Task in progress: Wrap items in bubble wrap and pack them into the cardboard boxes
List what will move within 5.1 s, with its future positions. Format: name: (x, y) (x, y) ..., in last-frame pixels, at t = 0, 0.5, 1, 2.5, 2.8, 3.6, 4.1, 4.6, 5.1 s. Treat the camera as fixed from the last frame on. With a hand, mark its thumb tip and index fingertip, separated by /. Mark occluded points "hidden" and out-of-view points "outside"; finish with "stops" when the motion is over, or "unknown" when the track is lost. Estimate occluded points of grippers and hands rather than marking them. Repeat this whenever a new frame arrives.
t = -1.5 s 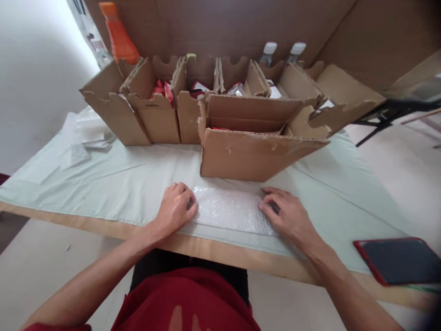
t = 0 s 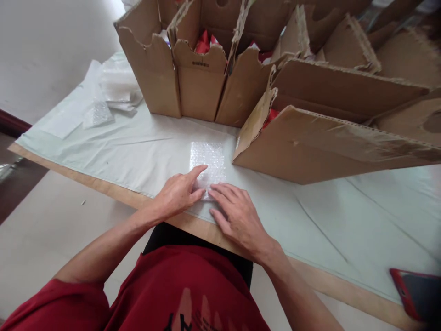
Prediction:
bubble wrap sheet: (208, 169) (204, 173) (203, 176) hidden hidden hidden hidden hidden hidden
cardboard box with red snack packets: (327, 127) (327, 127) (327, 127) (327, 127) (345, 146) (369, 105) (361, 129) (347, 87) (335, 121)
left hand: (199, 189)/(206, 167) (191, 190)/(198, 184) (193, 192)/(196, 182) (279, 138)/(306, 108) (266, 149)/(287, 149) (271, 141)/(301, 105) (286, 157)/(268, 132) (234, 147)/(218, 132) (223, 167)/(210, 156)
right hand: (215, 206)/(206, 194) (218, 188)/(207, 185) (215, 193)/(205, 190) unknown

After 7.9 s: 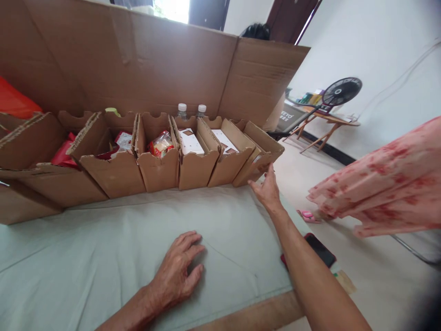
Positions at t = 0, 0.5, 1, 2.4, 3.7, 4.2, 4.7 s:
cardboard box with a white carton: (228, 152) (231, 156) (282, 259) (141, 192) (137, 191) stops
left hand: (197, 268)/(207, 252) (197, 267)/(206, 248) (195, 240)/(192, 207) (100, 239)/(106, 228) outside unknown
right hand: (251, 180)/(268, 163) (235, 167)/(231, 166) (307, 320)/(304, 305) (179, 218)/(180, 214) unknown

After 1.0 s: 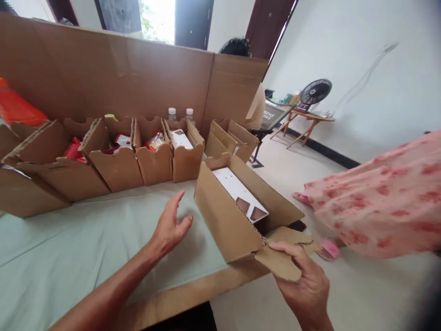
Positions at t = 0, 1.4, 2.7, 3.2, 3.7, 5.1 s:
cardboard box with a white carton: (247, 210) (145, 179) (142, 175) stops
bubble wrap strip: hidden hidden outside hidden outside (146, 245)
left hand: (188, 215)/(185, 191) (110, 220)/(113, 213) outside outside outside (75, 262)/(64, 264)
right hand: (270, 255)/(267, 244) (174, 201)/(176, 199) unknown

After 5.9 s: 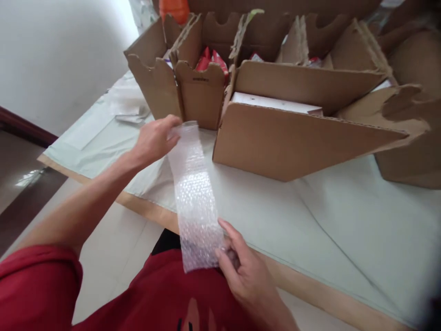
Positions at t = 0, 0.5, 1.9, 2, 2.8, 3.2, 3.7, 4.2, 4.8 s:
bubble wrap strip: (195, 196) (194, 190) (190, 173) (188, 174) (191, 190) (190, 179) (213, 222) (327, 195) (346, 115)
left hand: (175, 138)/(180, 124) (169, 236)/(182, 218) (173, 196)/(177, 191) (173, 198)/(176, 190) (174, 205)/(177, 196) (161, 193)/(159, 179) (202, 226)/(213, 213) (220, 210)/(221, 182) (219, 197)/(226, 193)
right hand: (222, 249)/(215, 222) (211, 220)/(205, 220) (199, 204)/(191, 197) (196, 204)/(188, 201) (195, 205)/(189, 198) (195, 189)/(190, 183) (213, 237)/(221, 191) (398, 172)/(435, 121) (360, 106)/(357, 115)

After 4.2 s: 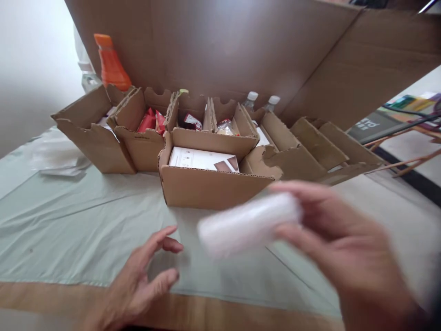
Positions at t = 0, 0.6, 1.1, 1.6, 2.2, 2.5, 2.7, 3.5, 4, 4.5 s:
cardboard box with a white carton: (215, 172) (215, 172) (215, 172) (220, 203) (255, 242) (309, 250) (320, 236) (325, 201) (304, 161) (323, 153)
bubble wrap strip: (249, 224) (246, 160) (400, 284) stops
cardboard box with a white carton: (276, 140) (276, 140) (276, 140) (276, 140) (276, 140) (276, 140) (276, 140) (276, 140) (276, 140) (309, 142)
left hand: (172, 265)/(172, 228) (172, 247)/(179, 239) (149, 237)/(152, 216) (183, 251)/(174, 216) (198, 279)/(194, 241) (239, 240)/(240, 207) (254, 212)/(254, 183) (277, 279)/(280, 240) (278, 279)/(278, 247) (274, 275)/(278, 245)
right hand: (264, 214)/(266, 183) (249, 158)/(250, 162) (300, 159)/(297, 158) (257, 237)/(254, 218) (309, 300)/(302, 278) (331, 307)/(331, 288) (322, 315)/(352, 297) (311, 238)/(314, 232) (289, 188)/(291, 200) (272, 163)/(267, 153)

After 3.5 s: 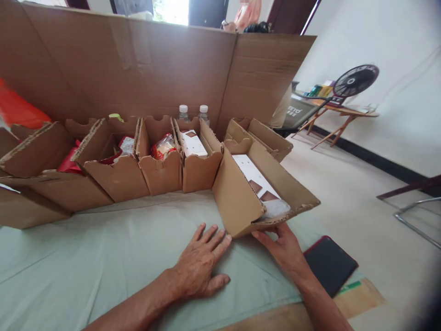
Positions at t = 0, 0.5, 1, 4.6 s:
cardboard box with a white carton: (258, 188) (239, 156) stops
cardboard box with a white carton: (198, 154) (198, 154) (199, 152) (130, 196)
left hand: (230, 282)/(231, 238) (230, 283)/(231, 246) (228, 278)/(230, 244) outside
right hand: (253, 227)/(258, 220) (234, 183)/(240, 194) (203, 167)/(198, 158) (155, 268)/(152, 255)

